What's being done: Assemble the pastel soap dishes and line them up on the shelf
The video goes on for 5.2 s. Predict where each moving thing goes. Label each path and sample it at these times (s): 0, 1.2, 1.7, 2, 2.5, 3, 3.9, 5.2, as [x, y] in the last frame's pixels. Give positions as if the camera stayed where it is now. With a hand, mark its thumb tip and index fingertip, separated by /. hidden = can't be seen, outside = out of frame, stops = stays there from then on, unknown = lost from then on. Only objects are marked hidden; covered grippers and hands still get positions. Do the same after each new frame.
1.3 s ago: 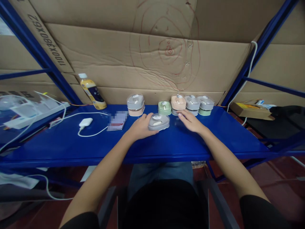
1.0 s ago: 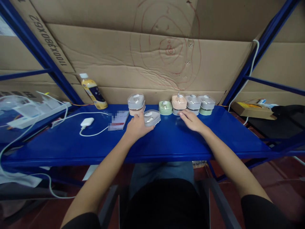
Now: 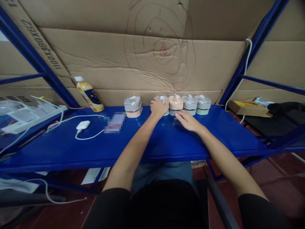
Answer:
grey soap dish: [132, 102] [161, 118] [165, 131] [165, 127] [156, 118] [165, 127] [166, 130] [149, 109]
clear soap dish lid: [132, 101] [161, 116] [172, 122] [181, 113] [179, 116] [182, 113] [166, 127] [149, 107]
left hand: [167, 100]/[154, 99] [156, 126]/[159, 110] [160, 140]/[165, 120] [159, 133]/[164, 129] [152, 124]/[152, 122] [160, 136]/[163, 129] [164, 141]/[165, 119] [149, 113]/[144, 105]
right hand: [175, 115]/[174, 120] [170, 126]/[170, 110] [170, 131]/[169, 115] [176, 119]/[180, 110] [177, 120]/[181, 115] [176, 116]/[180, 110] [166, 138]/[160, 123] [177, 114]/[173, 119]

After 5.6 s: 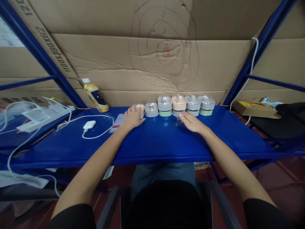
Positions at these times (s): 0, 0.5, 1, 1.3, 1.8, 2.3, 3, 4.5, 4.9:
peach soap dish: [138, 110] [149, 129] [170, 132] [170, 133] [165, 129] [146, 123] [166, 131] [161, 133] [140, 104]
clear soap dish lid: hidden [149, 126] [172, 125] [185, 111] [182, 112] [182, 113] [181, 114] [162, 129] [140, 101]
left hand: [145, 118]/[141, 110] [152, 136]/[148, 123] [166, 142]/[164, 120] [167, 142]/[171, 132] [163, 135]/[165, 130] [144, 130]/[144, 125] [163, 139]/[162, 123] [158, 143]/[157, 123] [144, 111]/[131, 103]
right hand: [179, 115]/[176, 122] [175, 119]/[175, 121] [172, 136]/[167, 118] [179, 117]/[181, 106] [178, 118]/[180, 108] [177, 119]/[179, 108] [176, 120]/[178, 109] [175, 121]/[171, 113] [213, 96]/[208, 100]

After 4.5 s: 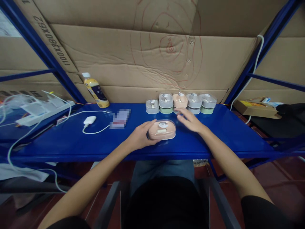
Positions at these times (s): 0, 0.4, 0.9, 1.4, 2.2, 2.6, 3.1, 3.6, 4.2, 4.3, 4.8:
grey soap dish: [152, 106] [152, 106] [152, 106] [153, 111] [143, 110] [140, 110] stops
peach soap dish: [163, 130] [141, 100] [151, 99] [151, 100] [140, 100] stops
grey soap dish: [209, 101] [209, 101] [209, 101] [203, 100] [194, 100] [194, 100] [194, 100] [194, 100] [194, 100] [195, 100] [195, 92]
green soap dish: [207, 110] [207, 110] [207, 110] [203, 110] [193, 110] stops
clear soap dish lid: [163, 127] [141, 98] hidden hidden hidden hidden hidden hidden hidden hidden hidden
left hand: [158, 140]/[157, 120] [145, 107]/[131, 99] [155, 100]/[143, 97] [148, 98]/[143, 99] [137, 98]/[132, 97] [191, 120]/[189, 113] [187, 124]/[188, 115] [188, 122]/[186, 115] [190, 129]/[187, 128] [190, 129]/[187, 130] [179, 116]/[176, 112]
right hand: [177, 119]/[172, 111] [215, 95]/[210, 99] [242, 100]/[233, 102] unknown

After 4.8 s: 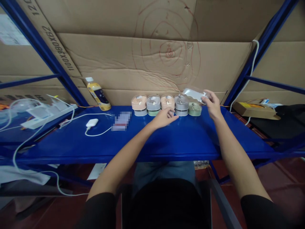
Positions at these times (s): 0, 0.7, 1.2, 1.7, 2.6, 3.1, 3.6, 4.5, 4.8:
grey soap dish: [194, 94] [172, 123] [172, 123] [172, 125] [174, 123] [172, 120] [173, 121] [169, 115] [158, 109]
clear soap dish lid: [194, 92] [172, 120] [173, 121] [175, 119] [178, 116] [181, 109] [178, 115] [184, 105] [187, 105]
left hand: [179, 118]/[176, 114] [167, 130]/[168, 116] [170, 132]/[169, 116] [171, 133]/[170, 112] [173, 133]/[171, 112] [172, 129]/[169, 110] [173, 130]/[170, 110] [168, 120]/[165, 107] [157, 116]/[155, 105]
right hand: [200, 98]/[201, 91] [179, 130]/[172, 117] [177, 132]/[172, 116] [179, 128]/[175, 113] [181, 113]/[181, 118] [186, 108]/[183, 111] [183, 112]/[184, 117] [188, 104]/[186, 104] [188, 108]/[186, 103]

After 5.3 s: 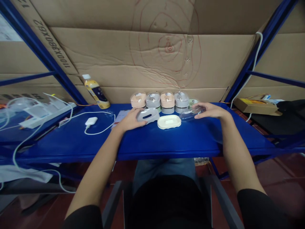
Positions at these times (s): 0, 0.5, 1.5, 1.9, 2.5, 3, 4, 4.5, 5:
grey soap dish: [148, 115] [148, 117] [171, 119] [171, 120] [171, 120] [172, 122] [188, 125] [199, 114] [207, 105]
clear soap dish lid: [192, 113] [190, 117] [180, 112] [178, 115] [178, 115] [173, 119] [189, 122] [200, 111] [208, 103]
left hand: [147, 122]/[145, 111] [147, 123]/[145, 112] [170, 127]/[166, 109] [171, 128]/[165, 106] [171, 129]/[165, 107] [170, 132]/[165, 109] [168, 130]/[166, 113] stops
right hand: [194, 118]/[190, 109] [196, 126]/[192, 118] [181, 122]/[177, 108] [180, 124]/[175, 110] [180, 125]/[174, 111] [178, 128]/[171, 115] [193, 135]/[189, 118] unknown

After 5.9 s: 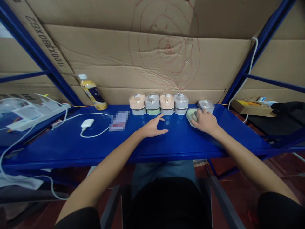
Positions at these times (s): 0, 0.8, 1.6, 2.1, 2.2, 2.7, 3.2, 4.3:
green soap dish: [193, 117] [170, 128] [157, 117] [170, 126] [171, 127] [173, 128] [172, 128] [193, 108]
clear soap dish lid: [193, 115] [181, 116] [190, 116] [192, 115] [191, 115] [183, 119] [173, 125] [194, 105]
left hand: [168, 131]/[165, 115] [169, 138]/[169, 116] [157, 122]/[154, 120] [167, 136]/[168, 126] [167, 137]/[169, 125] [168, 138]/[168, 113] [170, 139]/[165, 112] [167, 134]/[165, 118]
right hand: [190, 120]/[198, 114] [178, 124]/[177, 113] [187, 122]/[187, 115] [188, 119]/[189, 113] [187, 119]/[189, 114] [180, 128]/[178, 114] [171, 136]/[167, 120] [192, 113]/[198, 105]

